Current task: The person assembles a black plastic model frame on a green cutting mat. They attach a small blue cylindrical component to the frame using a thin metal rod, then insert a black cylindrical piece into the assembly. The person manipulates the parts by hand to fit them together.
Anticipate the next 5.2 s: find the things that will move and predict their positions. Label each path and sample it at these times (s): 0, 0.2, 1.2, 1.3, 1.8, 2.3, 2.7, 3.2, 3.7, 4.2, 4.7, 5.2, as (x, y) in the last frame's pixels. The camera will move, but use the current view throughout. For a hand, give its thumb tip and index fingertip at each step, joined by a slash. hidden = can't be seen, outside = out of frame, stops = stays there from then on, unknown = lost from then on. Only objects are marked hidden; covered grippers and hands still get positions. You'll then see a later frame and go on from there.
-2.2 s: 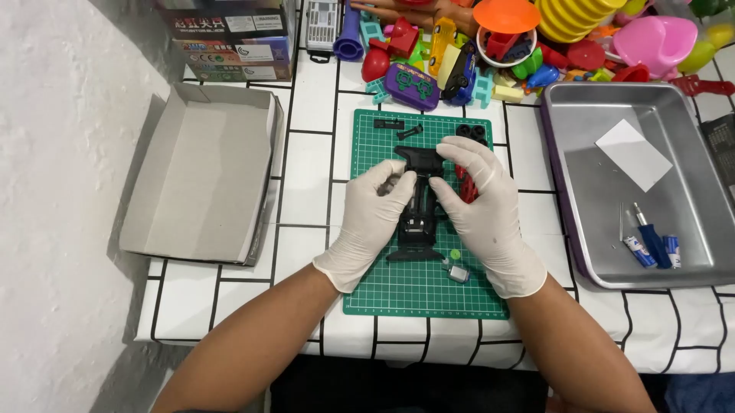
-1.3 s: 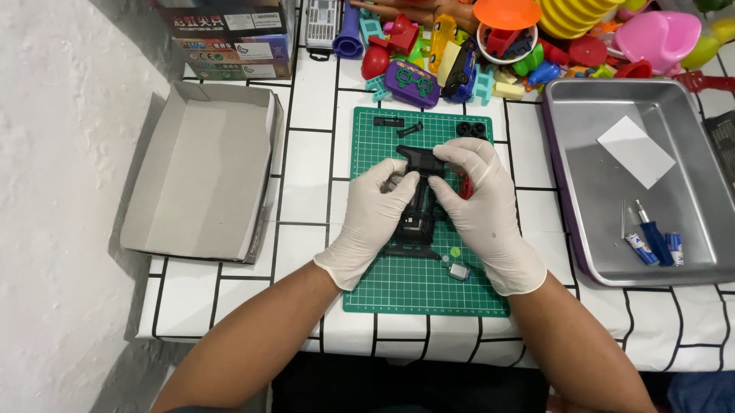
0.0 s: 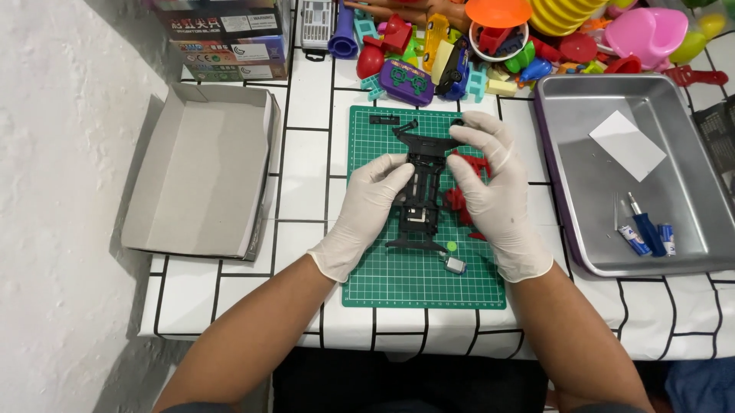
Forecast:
black plastic model car chassis: (421, 193) (420, 192) (372, 162) (374, 162) (386, 171) (403, 182) (406, 184) (409, 185) (410, 186) (415, 191) stops
small flat black plastic cover: (385, 119) (385, 119) hidden hidden (430, 84) (463, 138) (462, 142) (476, 132) (477, 133) (431, 157) (423, 156) (421, 155)
left hand: (416, 167)/(420, 159) (414, 166)/(418, 158) (361, 138)/(360, 127) (365, 139)/(366, 128) (378, 148)/(379, 137) (396, 159)/(396, 150) (397, 160)/(399, 150) (402, 162)/(403, 152) (405, 163)/(406, 153) (410, 161)/(411, 153) stops
right hand: (449, 153)/(454, 128) (478, 139)/(479, 127) (418, 122)/(406, 116) (402, 117)/(393, 114) (437, 87)/(441, 75) (473, 144)/(464, 125) (473, 151)/(460, 134) (476, 150)/(473, 144) (477, 144)/(464, 128) (440, 164)/(441, 142) (434, 164)/(436, 148) (430, 161)/(432, 148)

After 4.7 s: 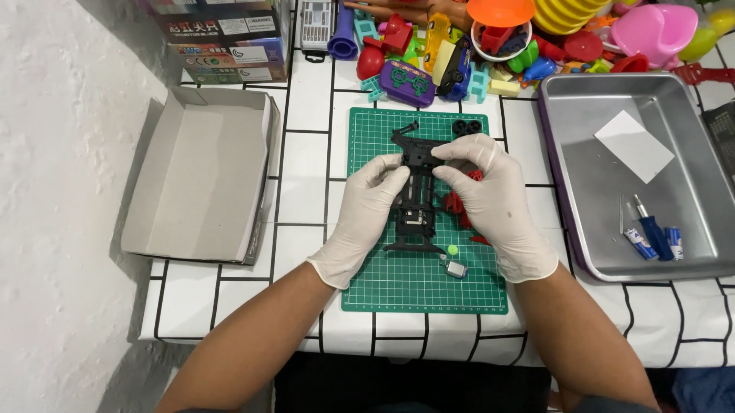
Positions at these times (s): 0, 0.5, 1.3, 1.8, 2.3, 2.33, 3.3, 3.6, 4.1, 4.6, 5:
left hand: (412, 169)/(414, 159) (410, 169)/(411, 159) (408, 168)/(411, 161) (407, 164)/(408, 164) (405, 164)/(405, 166) (405, 163)/(404, 166) (398, 159)/(400, 161) (401, 159)/(403, 160) (401, 162)/(402, 157) (407, 173)/(406, 167) (408, 172)/(405, 163)
right hand: (434, 167)/(436, 151) (430, 165)/(432, 151) (429, 169)/(430, 151) (423, 175)/(426, 157) (420, 175)/(425, 157) (420, 175)/(424, 157) (426, 172)/(425, 157) (429, 168)/(428, 156) (437, 167)/(438, 147) (444, 170)/(442, 154) (441, 175)/(439, 165)

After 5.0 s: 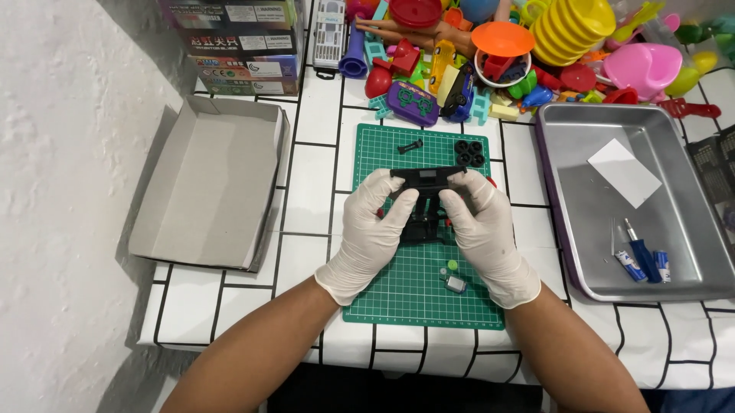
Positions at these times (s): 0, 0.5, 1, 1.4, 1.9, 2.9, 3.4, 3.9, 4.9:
black plastic model car chassis: (425, 208) (425, 208) (425, 209) (432, 205) (423, 201) (424, 209) (356, 159) (351, 160) (375, 173)
small flat black plastic cover: (428, 189) (427, 191) (427, 186) (436, 174) (432, 171) (431, 176) (357, 128) (354, 129) (377, 140)
left hand: (413, 191)/(410, 182) (417, 191)/(415, 181) (417, 191)/(416, 180) (417, 196)/(428, 162) (409, 188)/(420, 156) (410, 186)/(425, 160) (347, 139)/(362, 125) (339, 144)/(358, 127) (363, 161)/(382, 137)
right hand: (443, 194)/(441, 185) (443, 191)/(444, 182) (442, 189)/(445, 179) (452, 177)/(448, 170) (429, 187)/(448, 145) (445, 182)/(439, 164) (472, 169)/(464, 190) (439, 186)/(432, 176) (495, 163)/(484, 151)

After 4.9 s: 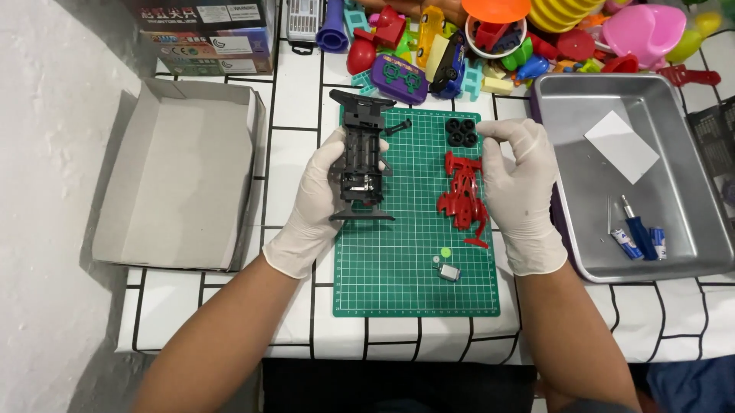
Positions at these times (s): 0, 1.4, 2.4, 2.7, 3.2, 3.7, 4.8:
black plastic model car chassis: (362, 157) (410, 197) (413, 186) stops
small flat black plastic cover: (363, 120) (412, 167) (413, 160) stops
small silver motor with blue cap: (449, 272) (449, 272) (463, 275) (469, 271) (477, 281) (455, 261) (444, 256)
left hand: (349, 145)/(368, 117) (400, 184)/(422, 170) (411, 197)/(382, 150) (430, 218)/(436, 188) (473, 294)/(484, 272) (457, 275)/(459, 256) (451, 270)/(446, 253)
right hand: (492, 142)/(480, 130) (451, 286)/(453, 252) (463, 284)/(469, 270) (465, 281)/(473, 267) (477, 289)/(466, 265) (459, 260)/(454, 250) (444, 253)/(448, 253)

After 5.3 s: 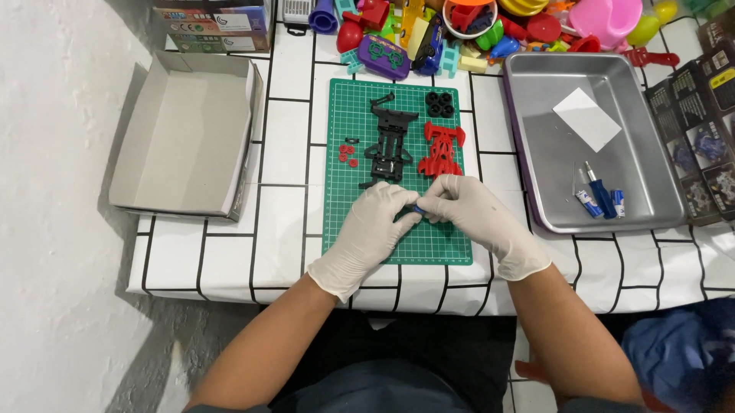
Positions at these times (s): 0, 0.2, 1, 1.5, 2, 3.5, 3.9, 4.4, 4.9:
small silver motor with blue cap: (417, 210) (417, 211) (416, 210) (411, 197) (411, 217) (447, 201) (420, 185) (390, 167) (385, 176)
left hand: (424, 219)/(421, 207) (423, 216)/(423, 207) (421, 214)/(420, 209) (423, 207)/(420, 191) (410, 220)/(419, 231) (377, 202)/(370, 171) (372, 196)/(378, 182) (376, 196)/(371, 196) (379, 197)/(370, 202)
right hand: (416, 206)/(423, 209) (416, 208)/(423, 210) (420, 209)/(425, 212) (453, 194)/(435, 190) (423, 256)/(430, 226) (450, 210)/(440, 185) (418, 201)/(417, 175) (396, 177)/(388, 158) (383, 186)/(381, 169)

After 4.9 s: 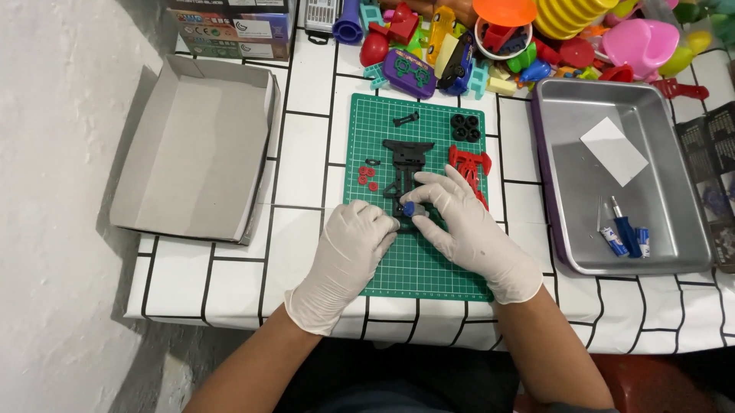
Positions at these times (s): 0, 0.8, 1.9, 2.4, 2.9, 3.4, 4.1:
small silver motor with blue cap: (411, 209) (412, 209) (414, 210) (416, 216) (416, 213) (432, 201) (407, 203)
right hand: (409, 220)/(408, 202) (411, 220)/(411, 205) (412, 219)/(413, 205) (417, 224)/(418, 210) (414, 224)/(413, 210) (428, 212)/(425, 190) (407, 209)/(407, 198)

